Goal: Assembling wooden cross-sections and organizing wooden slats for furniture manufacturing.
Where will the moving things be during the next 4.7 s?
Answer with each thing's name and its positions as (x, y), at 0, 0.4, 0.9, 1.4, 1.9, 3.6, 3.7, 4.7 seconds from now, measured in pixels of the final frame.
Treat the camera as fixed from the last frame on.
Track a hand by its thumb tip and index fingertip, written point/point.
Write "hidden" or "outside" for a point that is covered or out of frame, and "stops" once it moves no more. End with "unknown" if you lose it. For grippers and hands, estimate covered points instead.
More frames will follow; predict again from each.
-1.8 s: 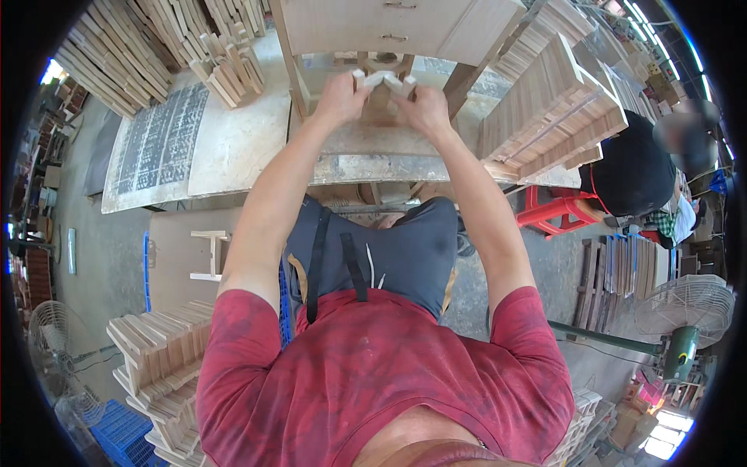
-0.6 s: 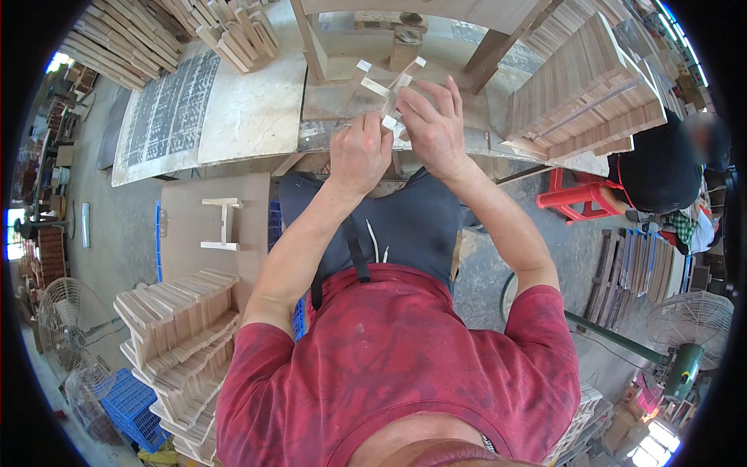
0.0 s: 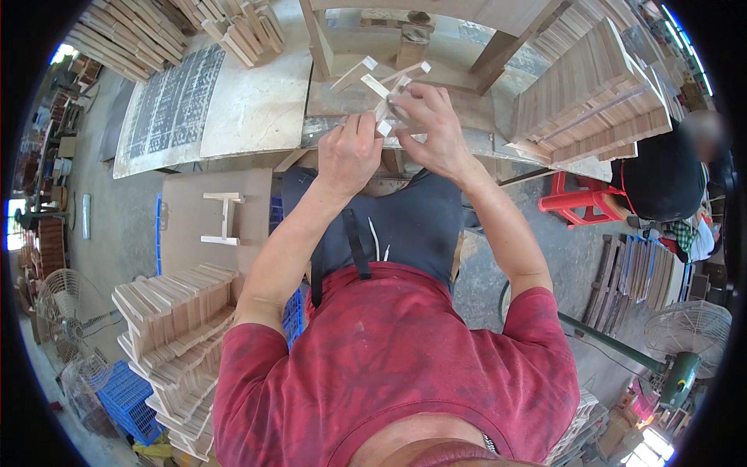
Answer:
wooden cross stand: (384, 92) (273, 105) (239, 102) (233, 103) stops
wooden H-shaped frame: (226, 218) (226, 218) (226, 218) (226, 218) (226, 218) (396, 157) (395, 156) (386, 113)
wooden H-shaped frame: hidden hidden hidden hidden hidden (387, 137) (389, 138) (397, 114)
left hand: (377, 132)/(372, 114) (263, 127)/(263, 125) (226, 121)/(234, 117) (191, 169)/(211, 171) (231, 233)/(220, 235) (377, 172)/(376, 168) (379, 169)/(378, 168) (374, 114)/(381, 120)
right hand: (404, 131)/(402, 100) (481, 163)/(488, 147) (506, 173)/(502, 173) (497, 163)/(495, 163) (609, 160)/(624, 144) (413, 163)/(413, 147) (412, 161)/(412, 146) (413, 117)/(410, 120)

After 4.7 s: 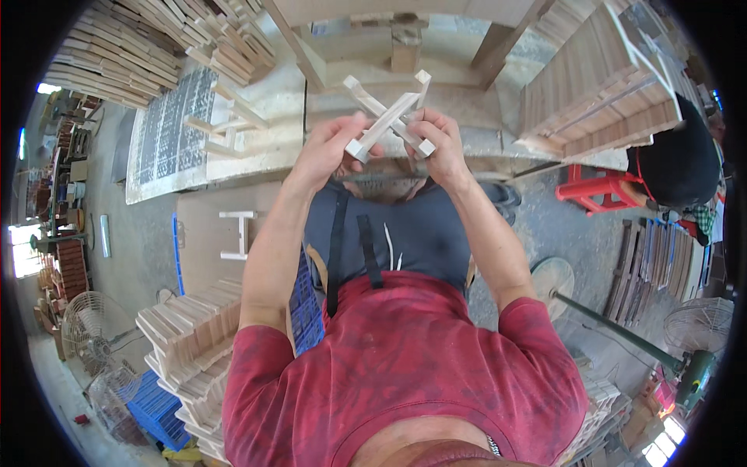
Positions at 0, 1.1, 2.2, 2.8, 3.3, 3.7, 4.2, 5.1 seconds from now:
wooden H-shaped frame: (385, 120) (388, 47) (391, 44) (391, 44) (386, 46) (398, 54) (211, 142) (238, 126)
wooden H-shaped frame: (393, 124) (421, 46) (421, 45) (420, 43) (418, 46) (405, 55) (225, 132) (243, 122)
left hand: (368, 127)/(378, 131) (388, 55)/(380, 57) (391, 52)/(382, 55) (391, 52)/(378, 57) (384, 55)/(380, 56) (384, 66)/(375, 70) (196, 152)/(217, 148) (254, 145)/(242, 147)
right hand: (411, 125)/(409, 128) (417, 59)/(439, 65) (414, 54)/(432, 58) (418, 55)/(426, 48) (415, 58)/(429, 56) (415, 77)/(435, 78) (280, 111)/(245, 102) (275, 132)/(277, 104)

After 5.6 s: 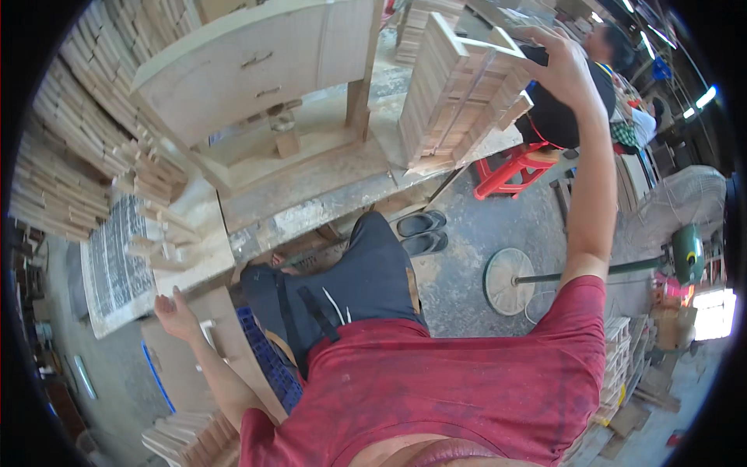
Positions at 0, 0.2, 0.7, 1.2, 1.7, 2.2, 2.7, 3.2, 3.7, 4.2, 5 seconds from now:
wooden H-shaped frame: (210, 337) (210, 337) (213, 343) (196, 355) (319, 260) (302, 244) (289, 156) (274, 131) (273, 135) (262, 192) (132, 232)
wooden H-shaped frame: (481, 46) (493, 39) (458, 92) (292, 245) (311, 261) (298, 246) (294, 154) (299, 123) (299, 126) (266, 189) (135, 229)
left hand: (176, 294)/(159, 299) (195, 349)/(177, 356) (223, 354)/(215, 356) (222, 370)/(214, 367) (310, 289)/(306, 283) (295, 258)/(300, 262) (287, 178)/(278, 174) (279, 136)/(268, 139) (279, 142)/(269, 144) (257, 199)/(256, 205) (184, 259)/(175, 268)
right hand: (521, 59)/(512, 30) (511, 56)/(509, 38) (479, 143)/(473, 127) (306, 270)/(302, 267) (336, 276)/(323, 277) (326, 253)/(321, 260) (325, 134)/(306, 150) (321, 99)/(307, 115) (316, 98)/(301, 117) (331, 180)/(309, 177) (147, 197)/(149, 189)

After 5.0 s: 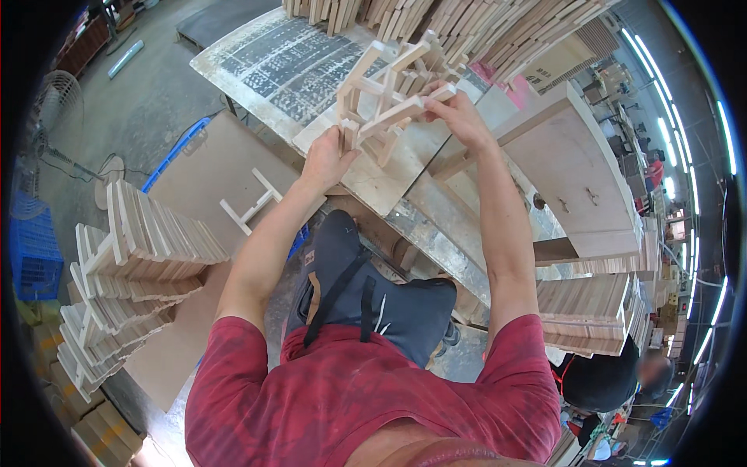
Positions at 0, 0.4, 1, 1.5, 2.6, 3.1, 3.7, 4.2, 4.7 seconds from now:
wooden H-shaped frame: (386, 91) (387, 108) (381, 126) stops
wooden H-shaped frame: (393, 96) (394, 115) (387, 131) stops
wooden H-shaped frame: (256, 205) (256, 205) (256, 205) hidden (260, 197) (294, 233) (430, 282) (438, 265) (504, 218)
wooden H-shaped frame: hidden hidden hidden hidden (547, 330) (425, 258) (433, 277) (443, 266) (503, 223)
left hand: (357, 152)/(342, 144) (360, 159)/(346, 141) (367, 155)/(347, 140) (358, 147)/(350, 132) (248, 216)/(244, 211) (295, 267)/(297, 253) (423, 289)/(413, 291) (434, 268)/(426, 274) (487, 229)/(478, 219)
right hand: (423, 98)/(426, 94) (414, 116)/(418, 113) (379, 158)/(405, 128) (396, 175)/(418, 159) (539, 348)/(555, 331) (419, 281)/(425, 277) (429, 300)/(430, 288) (446, 279)/(441, 275) (536, 245)/(511, 236)

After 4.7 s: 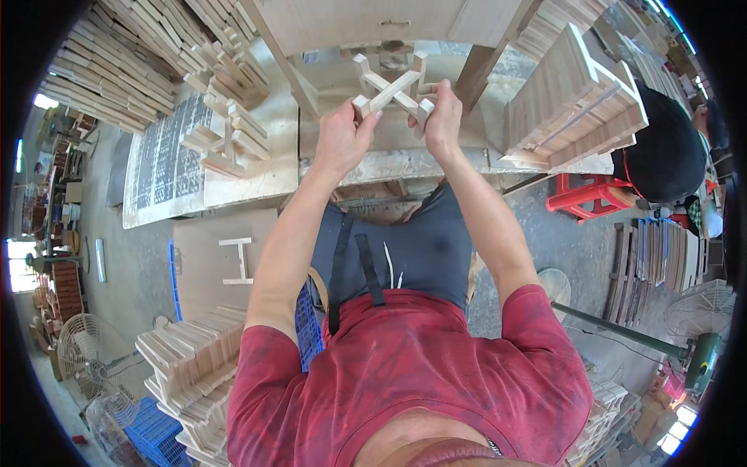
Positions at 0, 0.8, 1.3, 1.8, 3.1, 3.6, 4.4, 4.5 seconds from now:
wooden H-shaped frame: (391, 91) (379, 71) (359, 104) (194, 131) (217, 142) (226, 142) stops
wooden H-shaped frame: (396, 95) (407, 72) (368, 104) (203, 123) (224, 138) stops
wooden H-shaped frame: hidden hidden hidden hidden hidden hidden (640, 73) (615, 100)
left hand: (378, 117)/(366, 116) (376, 81)/(363, 84) (350, 116)/(339, 121) (233, 162)/(205, 169) (251, 153)/(220, 161) (254, 157)/(223, 158) (246, 268)/(234, 271) (252, 272)/(242, 273)
right hand: (447, 82)/(419, 97) (432, 57)/(415, 70) (419, 114)/(411, 105) (258, 101)/(254, 87) (226, 102)/(247, 101) (429, 142)/(427, 117) (626, 117)/(633, 101) (609, 131)/(616, 112)

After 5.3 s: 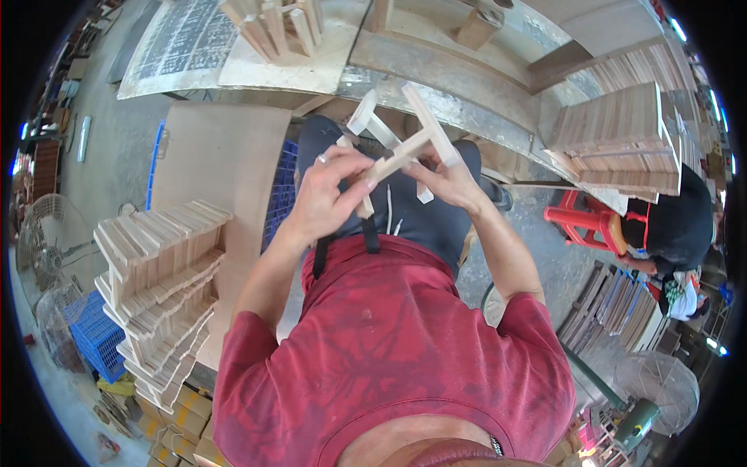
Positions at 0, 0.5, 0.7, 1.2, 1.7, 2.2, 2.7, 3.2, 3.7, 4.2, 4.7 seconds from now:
wooden H-shaped frame: (399, 156) (409, 139) (414, 129) (441, 90) (474, 23) (464, 20) (469, 21) (372, 20) outside outside outside
wooden H-shaped frame: (389, 138) (414, 129) (417, 119) (445, 87) (489, 37) (489, 34) (479, 33) (373, 17) outside outside outside
left hand: (370, 186)/(371, 170) (400, 144)/(400, 153) (402, 133)/(401, 145) (425, 92)/(428, 101) (467, 28)/(447, 25) (463, 24)/(442, 21) (454, 27)/(437, 24) (291, 41)/(290, 40) (300, 35)/(255, 36) (299, 35)/(256, 36) (303, 40)/(256, 36)
right hand: (404, 168)/(402, 155) (423, 151)/(420, 157) (428, 141)/(429, 153) (473, 95)/(447, 106) (519, 41)/(498, 39) (519, 35)/(496, 38) (507, 37)/(491, 43) (436, 43)/(431, 22) outside outside outside

